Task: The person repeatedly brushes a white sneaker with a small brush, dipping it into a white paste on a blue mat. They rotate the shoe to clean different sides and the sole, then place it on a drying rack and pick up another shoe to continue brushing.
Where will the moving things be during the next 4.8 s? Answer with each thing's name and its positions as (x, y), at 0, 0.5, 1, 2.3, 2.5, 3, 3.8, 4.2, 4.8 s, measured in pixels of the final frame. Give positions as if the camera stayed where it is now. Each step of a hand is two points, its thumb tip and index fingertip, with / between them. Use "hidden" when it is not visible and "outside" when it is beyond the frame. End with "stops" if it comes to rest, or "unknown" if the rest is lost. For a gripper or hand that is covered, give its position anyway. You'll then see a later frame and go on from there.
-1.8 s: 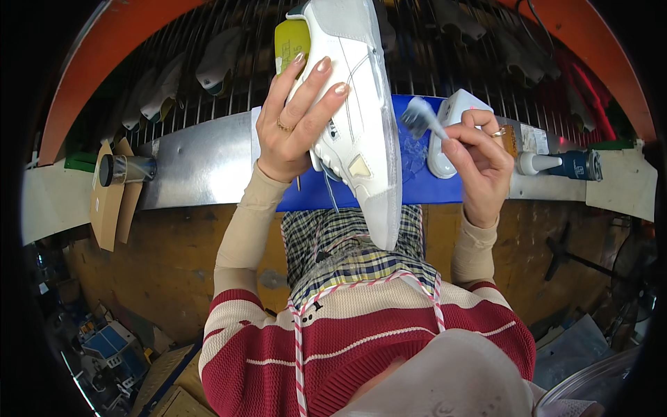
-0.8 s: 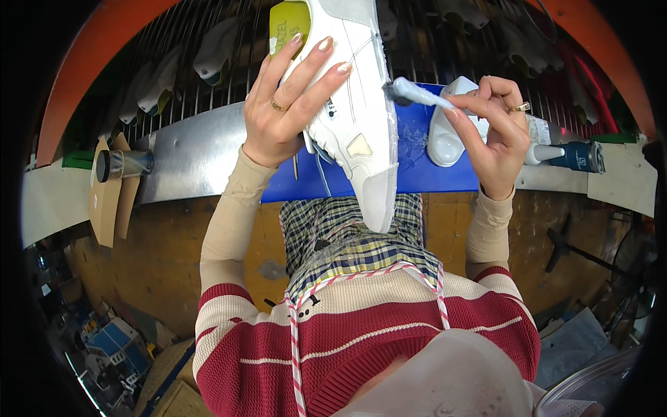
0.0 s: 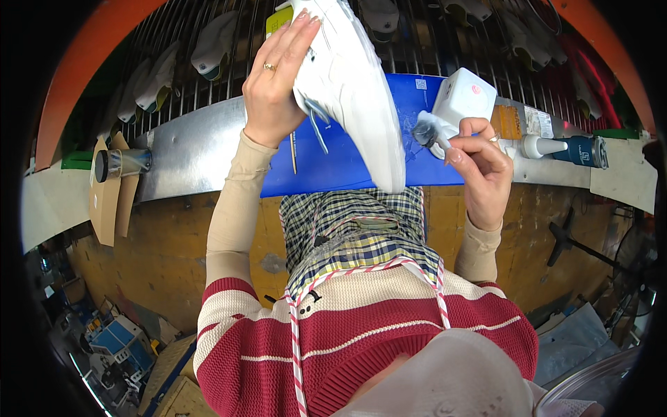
white sneaker on a green last: (349, 85) (335, 77) (352, 76) (361, 92) (360, 91) (363, 92) (369, 123) (341, 102) (338, 117)
small pale blue brush with dark bristles: (438, 133) (470, 153) (466, 156) (428, 71) (432, 89) (450, 121) (449, 125) (470, 113) (456, 154)
left hand: (316, 66)/(323, 23) (308, 73)/(303, 27) (325, 74)/(325, 27) (322, 82)/(337, 36) (323, 83)/(334, 35) (325, 97)/(331, 43) (329, 171)/(350, 133) (322, 158)/(334, 103) (294, 111)/(314, 94)
right hand: (442, 154)/(444, 143) (477, 157)/(482, 155) (473, 165)/(468, 167) (448, 92)/(454, 80) (449, 105)/(457, 89) (462, 131)/(472, 112) (465, 125)/(479, 103) (480, 127)/(487, 114) (466, 164)/(469, 164)

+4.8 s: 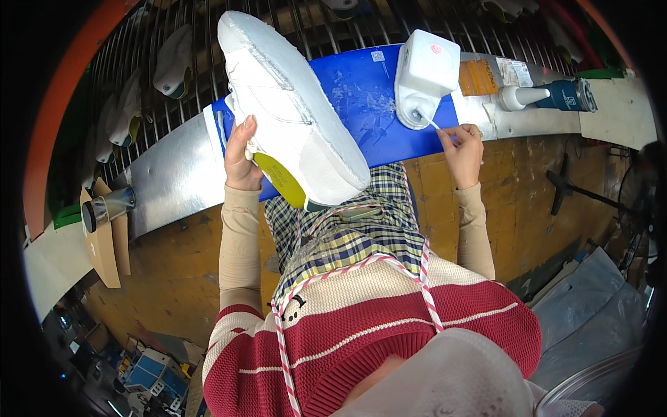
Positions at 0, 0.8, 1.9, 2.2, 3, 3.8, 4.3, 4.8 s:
white sneaker on a green last: (292, 115) (330, 108) (320, 100) (309, 95) (309, 109) (306, 114) (296, 111) (300, 119)
small pale blue brush with dark bristles: (430, 123) (364, 24) (364, 7) (373, 52) (360, 47) (359, 51) (409, 110) (365, 89)
left hand: (245, 121)/(263, 97) (304, 136)/(301, 84) (286, 128)/(292, 80) (263, 99)/(278, 67) (259, 114)/(276, 77) (239, 107)/(267, 75) (235, 102)/(257, 68) (238, 105)/(265, 78)
right hand: (443, 131)/(446, 131) (386, 44)/(393, 28) (383, 36)/(383, 15) (387, 71)/(389, 53) (392, 51)/(395, 32) (389, 61)/(398, 41) (438, 118)/(439, 100) (405, 95)/(409, 79)

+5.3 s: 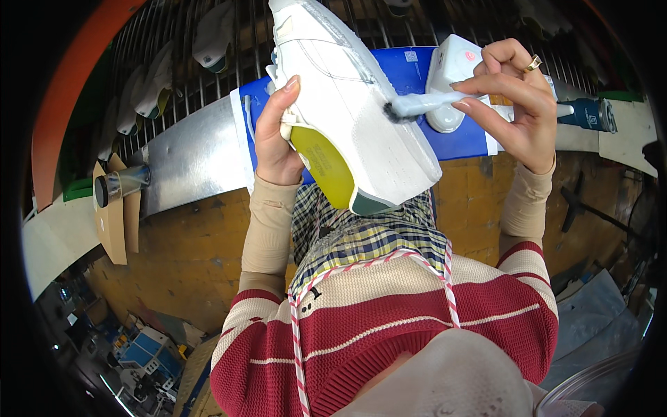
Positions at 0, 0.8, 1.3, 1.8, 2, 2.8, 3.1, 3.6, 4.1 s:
white sneaker on a green last: (347, 109) (364, 135) (364, 167) (373, 185) (370, 190) (342, 112) (317, 58) (319, 11) outside
small pale blue brush with dark bristles: (425, 102) (426, 104) (396, 128) (372, 152) (378, 161) (360, 57) (432, 88) (384, 126) (356, 117)
left hand: (283, 87)/(316, 65) (334, 98)/(379, 88) (417, 185)/(424, 139) (408, 230)/(436, 180) (400, 226)/(429, 171) (328, 106)/(354, 88) (308, 63)/(331, 55) (306, 27)/(330, 17) outside
right hand: (460, 107)/(462, 85) (460, 92)/(452, 55) (421, 96)/(398, 59) (390, 116)/(366, 89) (388, 128)/(367, 102) (401, 64)/(410, 52) (440, 103)/(448, 89) (403, 138)/(404, 126) (375, 129)/(372, 120)

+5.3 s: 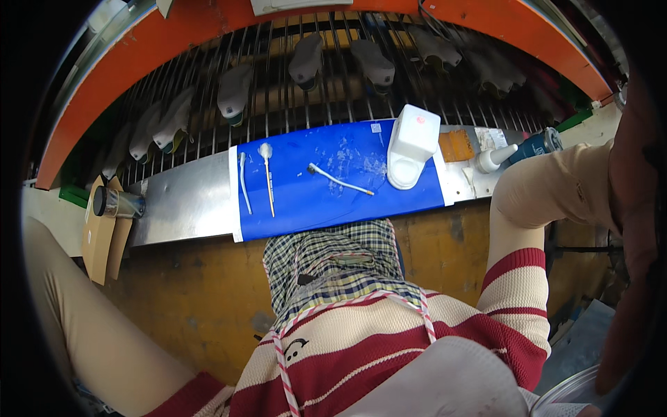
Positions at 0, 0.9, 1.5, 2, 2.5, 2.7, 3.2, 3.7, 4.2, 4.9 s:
small pale blue brush with dark bristles: (339, 181) (339, 181) (339, 181) (339, 181) (339, 181) (339, 181) (339, 181) (340, 156) (425, 179) (409, 174)
white sneaker on a green last: (235, 92) (235, 92) (235, 92) (235, 92) (240, 86) (247, 87) (258, 153) (209, 160) (229, 170) (271, 171)
left hand: (254, 251)/(257, 224) (282, 246)/(282, 236) (284, 246)/(283, 236) (184, 324)/(143, 263) (67, 225)/(66, 178) (176, 158)/(188, 147) (219, 170)/(246, 143) (172, 221)/(198, 153) (237, 185)/(223, 153) (271, 142)/(252, 114)

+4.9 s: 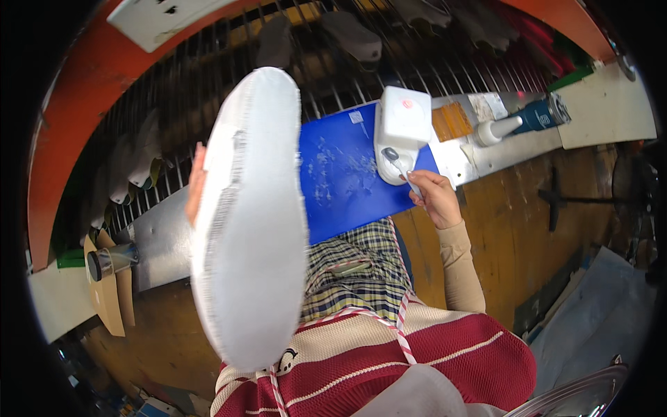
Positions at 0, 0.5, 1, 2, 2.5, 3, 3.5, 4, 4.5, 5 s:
small pale blue brush with dark bristles: (402, 171) (309, 100) (297, 57) (324, 141) (309, 93) (333, 151) (346, 187) (337, 151) (354, 191) (425, 167)
white sneaker on a green last: (250, 219) (263, 187) (248, 198) (241, 185) (247, 195) (236, 191) (239, 187) (242, 184) (244, 177) (260, 172)
left hand: (241, 185)/(209, 160) (269, 186)/(247, 184) (259, 194)/(244, 201) (256, 170)/(229, 169) (263, 181)/(236, 186) (252, 175)/(219, 181) (255, 170)/(222, 168) (257, 168)/(226, 162) (252, 159)/(222, 146) (245, 157)/(215, 139)
right hand: (411, 176)/(405, 175) (327, 120)/(328, 101) (325, 70)/(322, 49) (333, 169)/(334, 153) (333, 107)/(335, 87) (346, 156)/(342, 137) (339, 187)/(338, 166) (358, 158)/(355, 137) (365, 193)/(363, 171) (435, 171)/(440, 168)

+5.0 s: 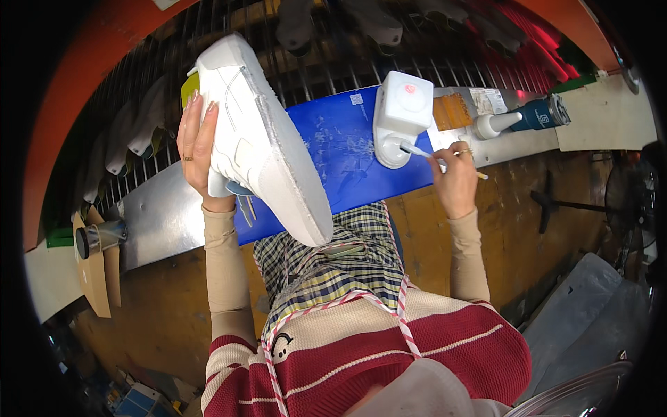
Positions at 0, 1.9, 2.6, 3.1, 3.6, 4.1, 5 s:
small pale blue brush with dark bristles: (422, 153) (349, 120) (374, 163) (366, 145) (364, 156) (360, 169) (412, 160)
white sneaker on a green last: (258, 141) (275, 124) (280, 126) (299, 148) (301, 166) (298, 164) (250, 119)
left hand: (244, 126)/(216, 105) (261, 114)/(245, 84) (256, 124)/(243, 84) (278, 179)/(273, 128) (278, 211)/(282, 160) (278, 215)/(287, 170) (253, 147)/(211, 109)
right hand: (432, 157)/(437, 155) (371, 131)/(373, 112) (388, 163)/(392, 142) (380, 143)/(384, 118) (390, 145)/(392, 124) (389, 156)/(390, 137) (418, 166)/(423, 165)

